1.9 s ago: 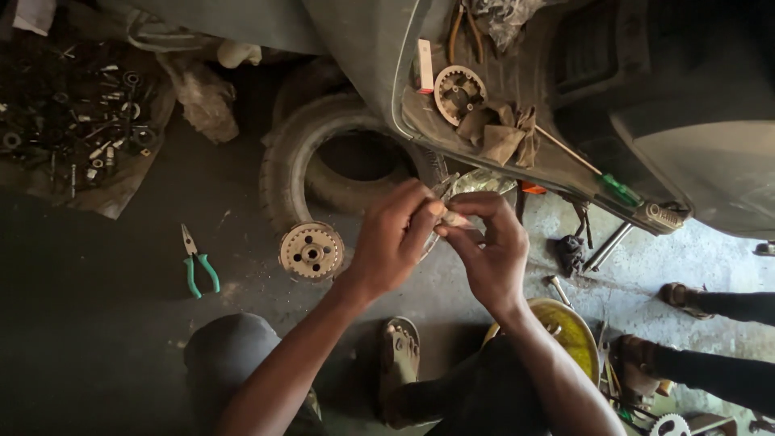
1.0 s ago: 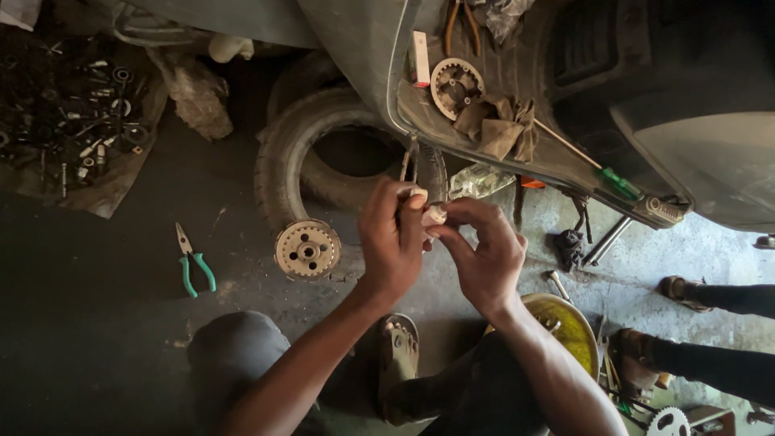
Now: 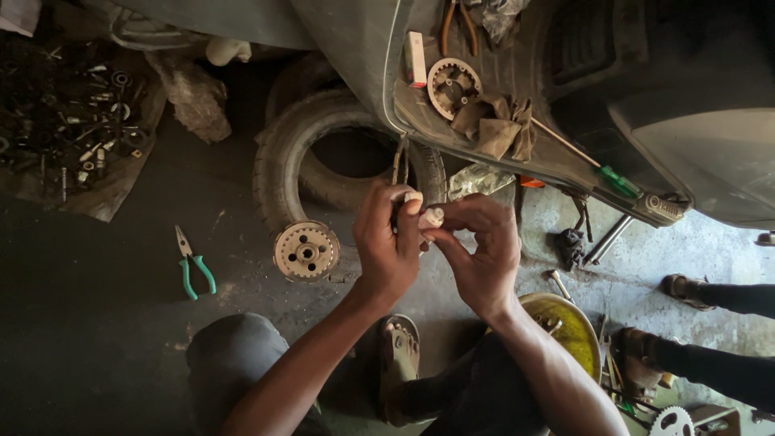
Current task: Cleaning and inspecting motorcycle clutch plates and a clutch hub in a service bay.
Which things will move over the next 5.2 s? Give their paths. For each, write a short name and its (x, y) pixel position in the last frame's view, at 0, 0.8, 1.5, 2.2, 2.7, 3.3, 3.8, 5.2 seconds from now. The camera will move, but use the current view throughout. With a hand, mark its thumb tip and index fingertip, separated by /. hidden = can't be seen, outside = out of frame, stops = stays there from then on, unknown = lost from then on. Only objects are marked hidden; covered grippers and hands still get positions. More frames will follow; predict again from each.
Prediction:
dark clutch friction plate ring: (400, 179) (394, 182) (418, 189) (398, 175) (392, 174) (397, 177) (388, 171) (445, 269)
small red and white tube: (431, 218) (440, 228) (455, 219) (453, 218) (449, 215) (453, 221) (535, 151) (550, 140)
left hand: (415, 199)/(413, 196) (404, 193)/(413, 199) (439, 214)/(442, 199) (428, 208)/(439, 192) (425, 205)/(435, 192) (418, 201)/(423, 188) (373, 173)/(375, 143) (438, 233)/(456, 223)
right hand: (429, 234)/(462, 201) (442, 232)/(494, 202) (456, 223)/(502, 201) (450, 222)/(497, 208) (441, 220)/(484, 205) (434, 216)/(475, 207) (541, 156)/(586, 138) (471, 234)/(490, 236)

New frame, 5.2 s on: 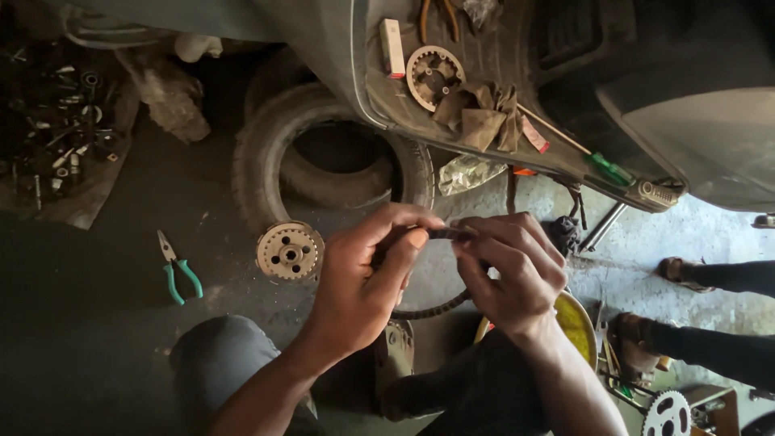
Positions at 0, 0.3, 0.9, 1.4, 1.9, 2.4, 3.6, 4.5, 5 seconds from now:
dark clutch friction plate ring: (430, 272) (428, 271) (428, 264) (416, 245) (421, 248) (419, 234) (407, 217) (409, 236) (396, 226)
left hand: (420, 237)/(438, 225) (415, 235)/(435, 226) (394, 226)/(415, 217) (370, 215)/(389, 202) (441, 236)/(439, 209) (406, 191)/(414, 213) (384, 181)/(399, 194) (392, 189)/(405, 194) (367, 184)/(384, 191)
right hand: (456, 235)/(474, 237) (459, 235)/(480, 237) (458, 242)/(489, 240) (448, 241)/(477, 231) (459, 230)/(468, 228) (445, 215)/(459, 198) (441, 203)/(460, 189) (429, 213)/(446, 193) (424, 214)/(447, 197)

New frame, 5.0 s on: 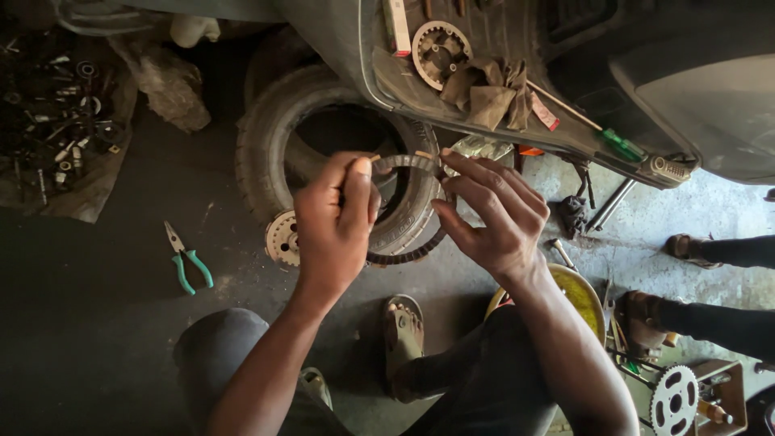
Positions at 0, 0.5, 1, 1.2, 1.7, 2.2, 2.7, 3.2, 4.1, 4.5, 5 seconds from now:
dark clutch friction plate ring: (398, 210) (387, 200) (378, 179) (370, 172) (363, 163) (365, 162) (350, 157) (358, 158) (412, 191) (418, 200) (430, 191)
left hand: (369, 166)/(386, 173) (345, 154)/(370, 168) (318, 143)/(341, 149) (303, 141)/(328, 152) (287, 138)/(313, 149) (292, 142)/(318, 148) (275, 141)/(303, 152) (282, 143)/(306, 147) (400, 160)/(420, 144) (389, 161)/(413, 151) (387, 168)/(409, 153)
right hand: (428, 197)/(452, 179) (424, 207)/(451, 182) (418, 226)/(438, 194) (422, 226)/(433, 200) (497, 207)/(472, 187) (446, 200)/(427, 194) (419, 218)/(394, 216) (397, 227)/(397, 222) (473, 169)/(499, 140) (440, 196)/(456, 163) (465, 188)/(493, 153)

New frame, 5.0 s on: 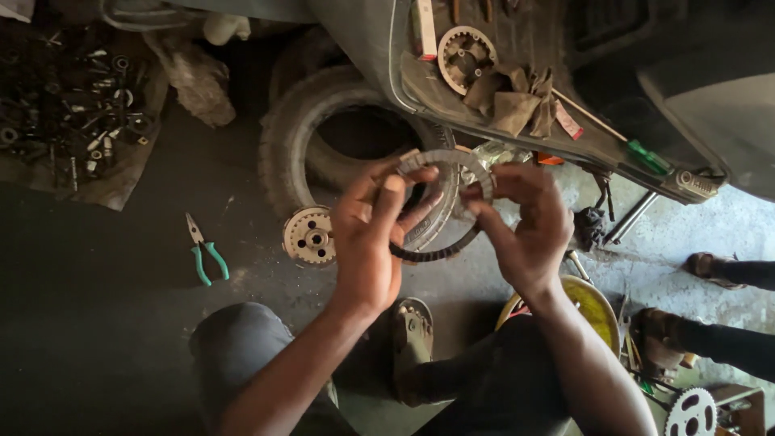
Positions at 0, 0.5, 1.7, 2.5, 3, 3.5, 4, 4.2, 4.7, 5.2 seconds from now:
dark clutch friction plate ring: (436, 205) (420, 226) (419, 217) (414, 213) hidden hidden hidden hidden (389, 212) (418, 227)
left hand: (394, 181)/(416, 167) (423, 192)/(433, 181) (385, 177)/(401, 175) (393, 175)/(407, 166) (407, 172)/(414, 141) unknown
right hand: (471, 203)/(501, 168) (444, 205)/(464, 184) (449, 195)/(461, 175) (433, 208)/(445, 170) (376, 159)/(358, 147) unknown

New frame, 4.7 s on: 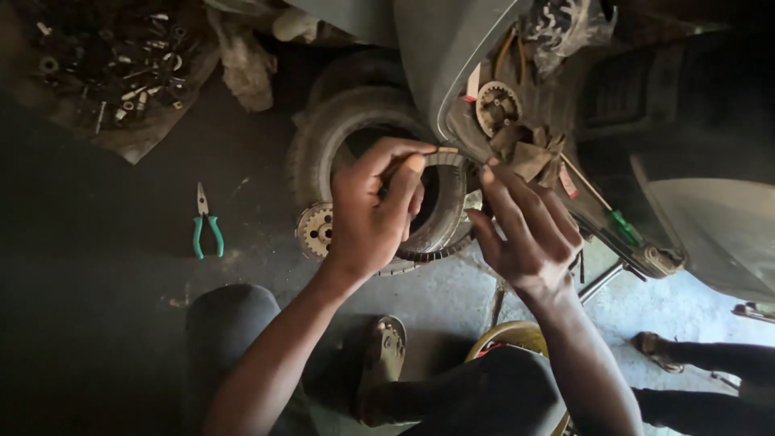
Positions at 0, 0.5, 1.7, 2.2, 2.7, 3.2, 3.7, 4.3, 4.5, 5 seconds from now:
dark clutch friction plate ring: (429, 206) (453, 224) (452, 219) (447, 197) (417, 161) (412, 172) (470, 228) (459, 224) (458, 222) (458, 237)
crumpled brown abrasive cloth: (527, 153) (527, 153) (527, 153) (527, 153) (552, 145) (627, 183) (540, 217) (544, 219) (548, 206) (491, 232)
left hand: (421, 160)/(435, 152) (473, 187)/(483, 173) (449, 179)/(462, 178) (415, 148)/(430, 156) (365, 117)/(382, 129) (375, 133)/(383, 142) (458, 192)/(472, 187) (449, 186)/(464, 182) (452, 188)/(466, 180) (465, 203)/(477, 196)
right hand: (471, 196)/(484, 171) (494, 200)/(501, 182) (480, 233)/(506, 198) (475, 259)/(498, 217) (581, 168)/(589, 147) (656, 182)/(660, 179) (540, 218)/(558, 214) (569, 211)/(565, 211) (564, 221)/(574, 206) (496, 236)/(506, 236)

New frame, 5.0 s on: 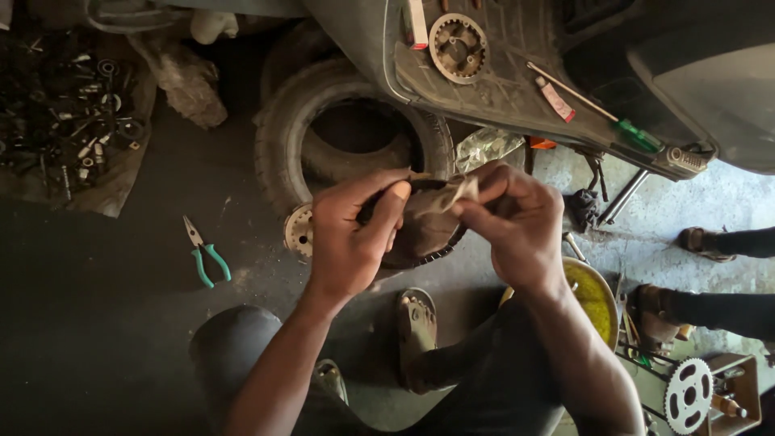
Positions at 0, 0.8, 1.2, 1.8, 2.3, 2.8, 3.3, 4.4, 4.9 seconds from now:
dark clutch friction plate ring: (414, 222) (404, 213) (409, 235) (409, 230) (403, 221) (389, 204) (390, 208) (398, 211) (396, 206)
crumpled brown abrasive cloth: (434, 213) (434, 188) (430, 213) (436, 203) (432, 191) (484, 157) (486, 168) (436, 192) (450, 189)
left hand: (405, 188)/(417, 176) (373, 185)/(389, 176) (422, 221)/(421, 195) (403, 197)/(408, 183) (400, 198)/(402, 182) (360, 172)/(361, 163) (370, 176)/(372, 167) (380, 182)/(384, 169) (366, 173)/(372, 166)
right hand: (457, 207)/(467, 205) (462, 197)/(472, 182) (448, 204)/(458, 205) (459, 193)/(477, 193) (457, 194)/(476, 191) (536, 164)/(541, 139) (535, 153)/(538, 118) (453, 201)/(461, 173) (493, 169)/(498, 167)

